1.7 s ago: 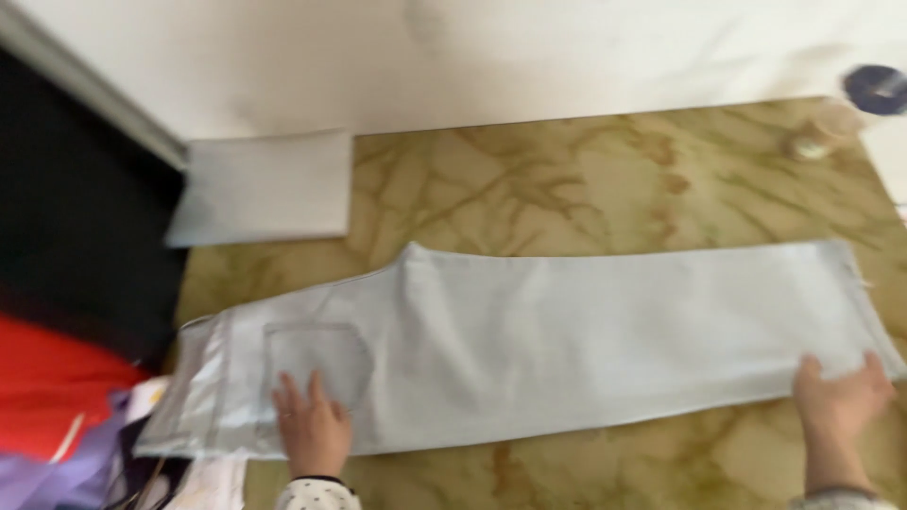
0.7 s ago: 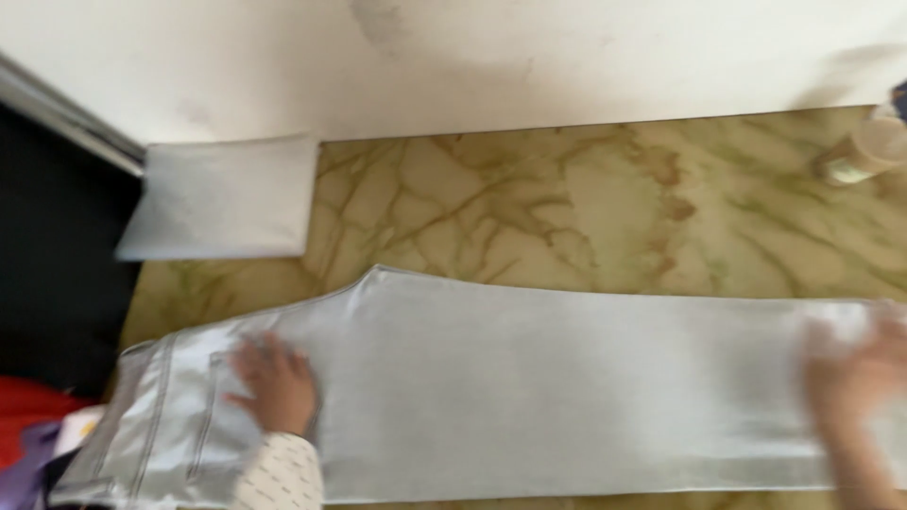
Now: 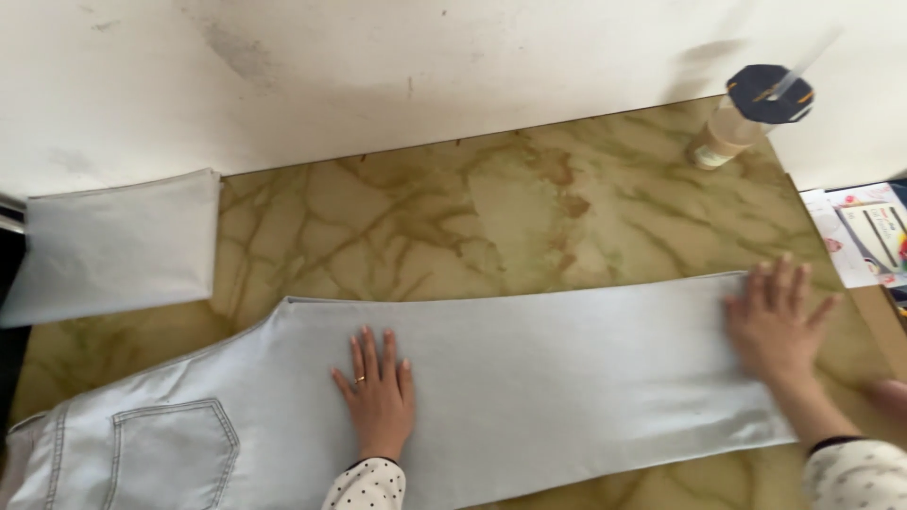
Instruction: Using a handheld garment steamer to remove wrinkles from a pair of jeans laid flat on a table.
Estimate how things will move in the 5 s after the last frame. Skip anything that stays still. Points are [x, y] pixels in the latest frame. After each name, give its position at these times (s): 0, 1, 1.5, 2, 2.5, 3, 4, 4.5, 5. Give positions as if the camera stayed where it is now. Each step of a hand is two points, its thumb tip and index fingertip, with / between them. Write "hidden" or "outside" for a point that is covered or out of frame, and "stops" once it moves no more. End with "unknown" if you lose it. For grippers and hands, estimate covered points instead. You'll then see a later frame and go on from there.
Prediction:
pink handheld garment steamer: hidden hidden hidden hidden hidden hidden outside outside [589, 491]
left hand: [406, 366]/[387, 333] [475, 407]/[456, 362] [252, 424]/[240, 385] [202, 401]/[141, 375] [235, 481]/[190, 452] outside/[518, 473] outside/[740, 497] outside/[600, 506] [620, 463]/[589, 444]
right hand: [722, 296]/[754, 264] [509, 375]/[519, 333] [529, 358]/[537, 315] [529, 342]/[530, 317] [335, 506]/[304, 484] [572, 488]/[560, 463] outside/[900, 492] [685, 485]/[664, 433] [814, 411]/[815, 381]

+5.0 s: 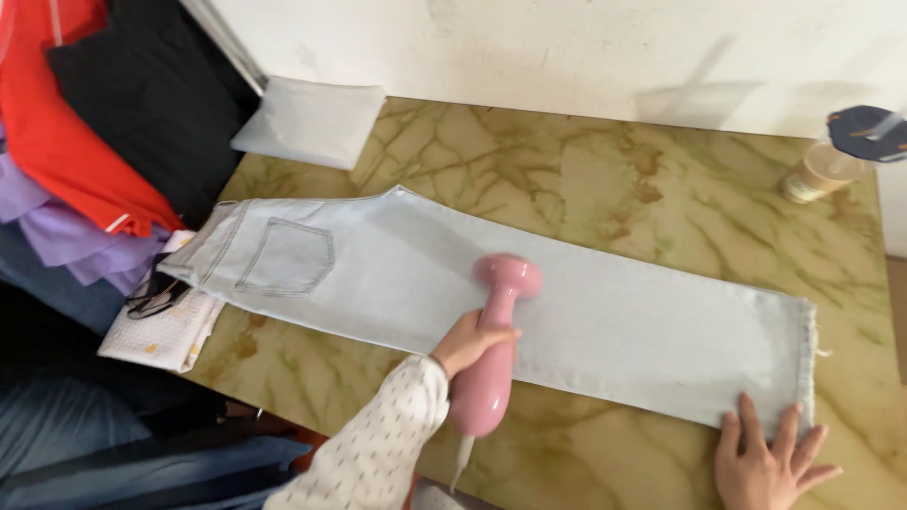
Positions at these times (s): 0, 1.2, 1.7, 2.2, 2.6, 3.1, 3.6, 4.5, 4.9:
pink handheld garment steamer: [490, 347] [517, 342] [527, 312] [482, 391] [537, 313] [490, 393] [555, 318] [607, 314] [571, 407]
left hand: [517, 330]/[509, 326] [545, 329]/[539, 345] [550, 299]/[546, 315] [513, 375]/[506, 384] [562, 297]/[557, 312] [525, 385]/[517, 392] [582, 304]/[575, 314] [627, 295]/[622, 319] [600, 387]/[592, 404]
right hand: [730, 417]/[746, 397] [749, 419]/[760, 404] [745, 418]/[759, 403] [761, 439]/[779, 419] [761, 439]/[777, 419] [761, 440]/[778, 420] [764, 440]/[784, 421] [790, 408]/[806, 383] [784, 402]/[803, 378]

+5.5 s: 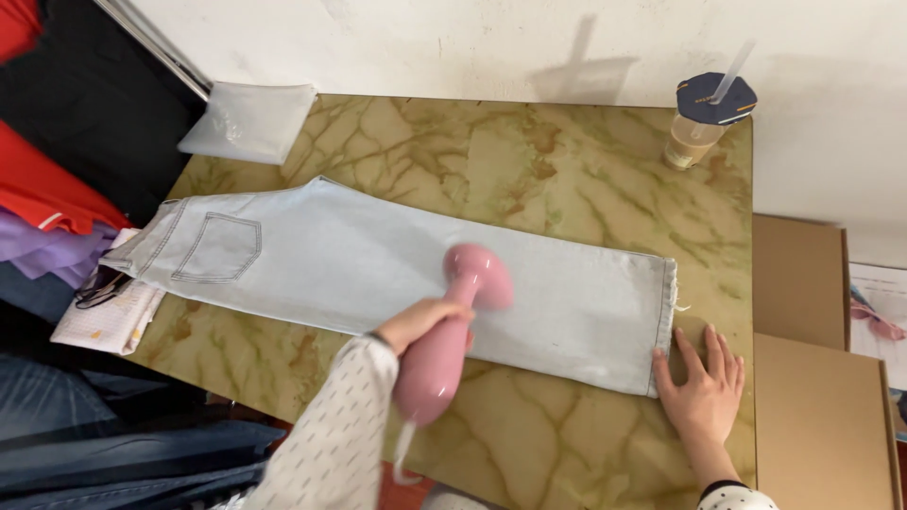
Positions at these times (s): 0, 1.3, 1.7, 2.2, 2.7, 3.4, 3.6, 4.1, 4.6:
pink handheld garment steamer: [448, 333] [506, 291] [475, 366] [541, 299] [492, 376] [509, 368] [512, 358] [549, 332] [530, 343]
left hand: [474, 316]/[468, 335] [528, 276]/[525, 294] [507, 344]/[499, 361] [565, 284]/[562, 295] [531, 358]/[523, 371] [547, 356]/[539, 367] [552, 347]/[542, 361] [578, 314]/[570, 330] [563, 328]/[556, 343]
right hand: [657, 356]/[677, 334] [657, 355]/[678, 334] [667, 354]/[678, 335] [678, 355]/[679, 335] [674, 355]/[676, 334] [659, 356]/[675, 334] stops

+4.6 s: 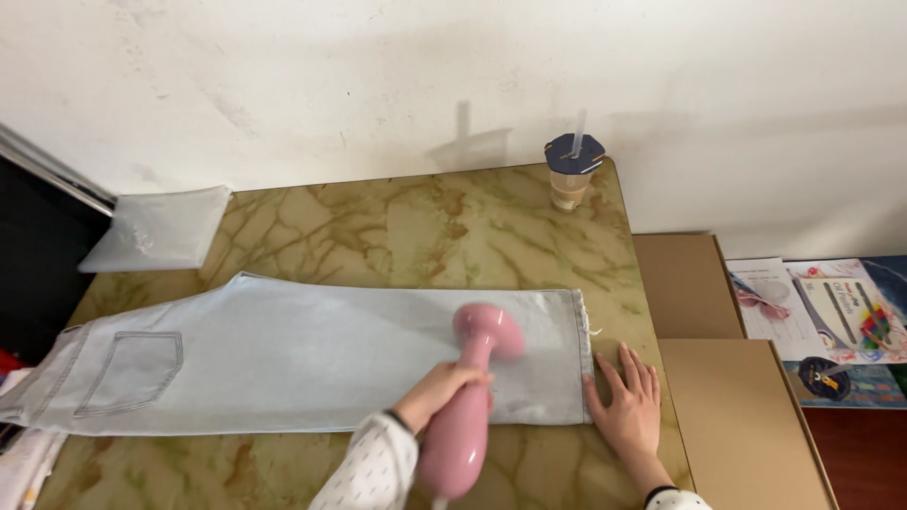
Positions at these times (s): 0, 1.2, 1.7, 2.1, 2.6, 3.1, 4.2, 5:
pink handheld garment steamer: [465, 398] [513, 367] [515, 371] [498, 408] [550, 363] [510, 435] [475, 451] [465, 389]
left hand: [491, 376]/[489, 392] [534, 348]/[532, 358] [556, 362]/[544, 363] [540, 403]/[532, 407] [588, 348]/[571, 351] [540, 428]/[536, 440] [520, 446]/[512, 449] [500, 369]/[490, 374]

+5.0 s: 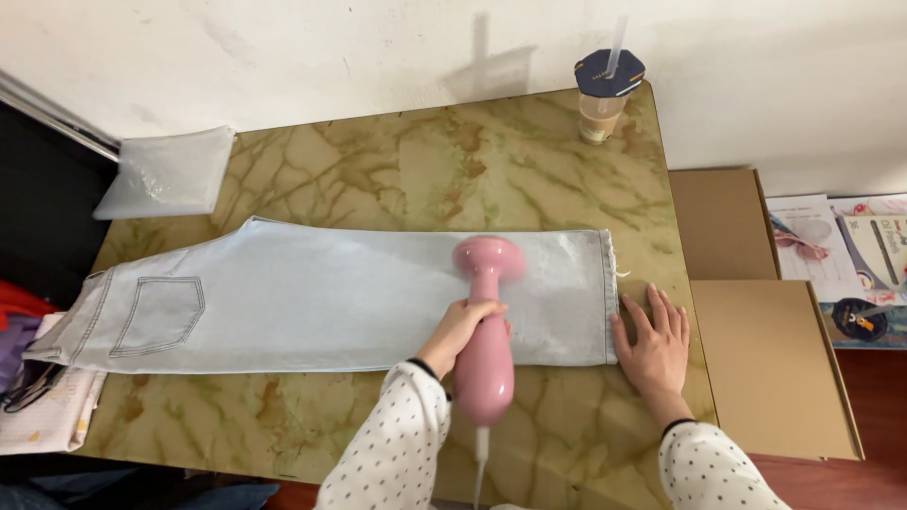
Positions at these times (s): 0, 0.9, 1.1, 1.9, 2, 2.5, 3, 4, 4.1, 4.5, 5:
pink handheld garment steamer: [485, 330] [518, 351] [531, 326] [535, 330] [556, 306] [531, 362] [560, 321] [503, 408] [498, 396] [527, 303] [517, 331]
left hand: [522, 310]/[511, 315] [569, 323]/[549, 329] [577, 304]/[556, 310] [578, 317]/[564, 321] [600, 288]/[581, 294] [584, 344]/[567, 351] [606, 301]/[585, 309] [547, 407]/[539, 408] [542, 389]/[532, 390] [567, 284]/[551, 289] [545, 309]/[536, 324]

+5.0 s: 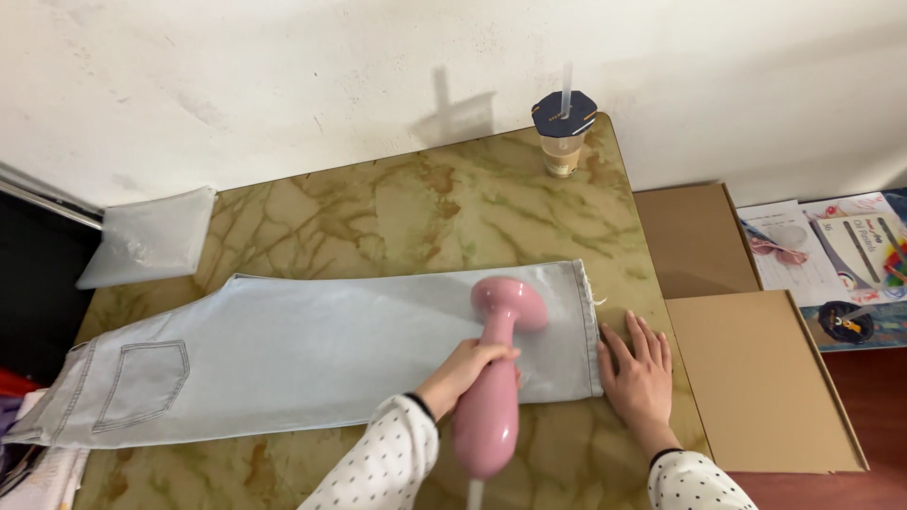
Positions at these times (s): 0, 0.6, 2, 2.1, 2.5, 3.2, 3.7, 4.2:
pink handheld garment steamer: [493, 374] [479, 408] [483, 438] [460, 460] [488, 356] [467, 366] [450, 411] [473, 333]
left hand: [518, 350]/[512, 366] [509, 389]/[505, 401] [514, 418]/[509, 426] [491, 439]/[483, 452] [506, 332]/[507, 344] [486, 339]/[490, 354] [476, 381]/[476, 397] [489, 312]/[490, 330]

